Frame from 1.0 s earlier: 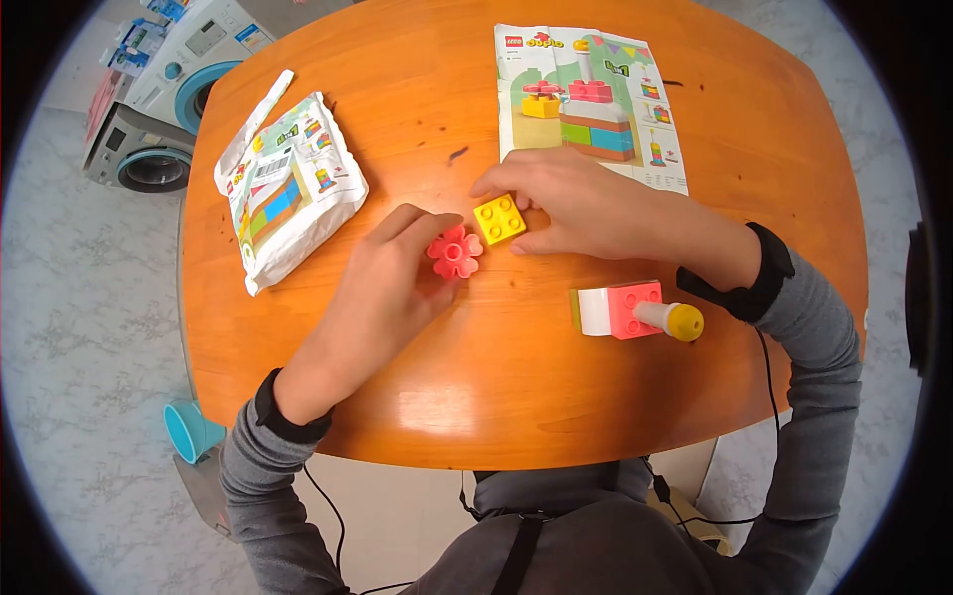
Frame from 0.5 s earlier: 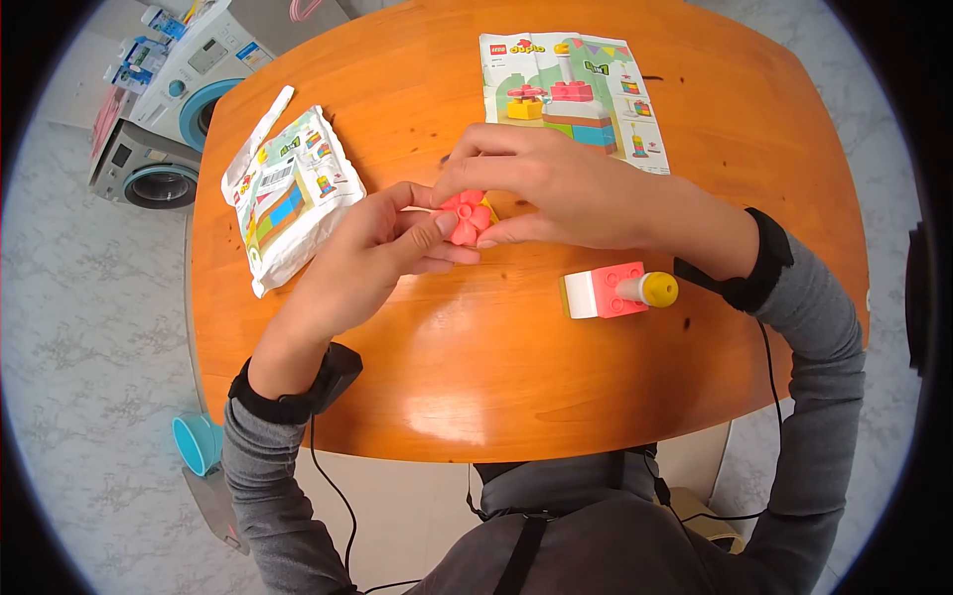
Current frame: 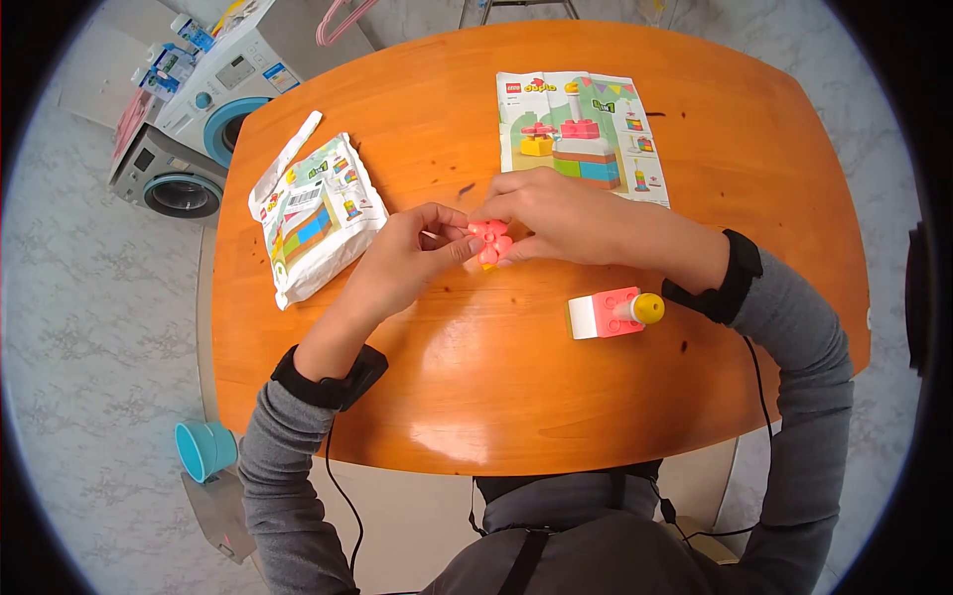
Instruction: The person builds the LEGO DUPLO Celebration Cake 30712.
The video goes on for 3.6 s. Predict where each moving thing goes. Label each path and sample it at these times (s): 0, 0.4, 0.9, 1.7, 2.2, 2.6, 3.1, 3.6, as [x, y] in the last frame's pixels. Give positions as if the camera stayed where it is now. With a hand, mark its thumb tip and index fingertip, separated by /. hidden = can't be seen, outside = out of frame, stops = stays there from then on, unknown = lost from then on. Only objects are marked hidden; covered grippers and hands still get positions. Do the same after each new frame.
pink flower piece: [490, 241] [491, 243] [493, 243] [518, 296] [533, 338] stops
yellow square brick: [488, 265] [489, 267] [490, 265] [522, 316] [534, 357] [534, 357] [534, 357] hidden
left hand: [482, 240]/[471, 233] [478, 237]/[480, 234] [480, 241]/[480, 235] [507, 303]/[500, 283] [523, 339]/[514, 309] [291, 329]/[316, 284] [135, 265]/[147, 236] [406, 521]/[413, 516]
right hand: [506, 253]/[485, 222] [509, 252]/[508, 233] [508, 254]/[499, 227] [652, 319]/[623, 281] [653, 355]/[653, 267] [710, 347]/[710, 279] [778, 274]/[773, 219] [816, 317]/[816, 289]

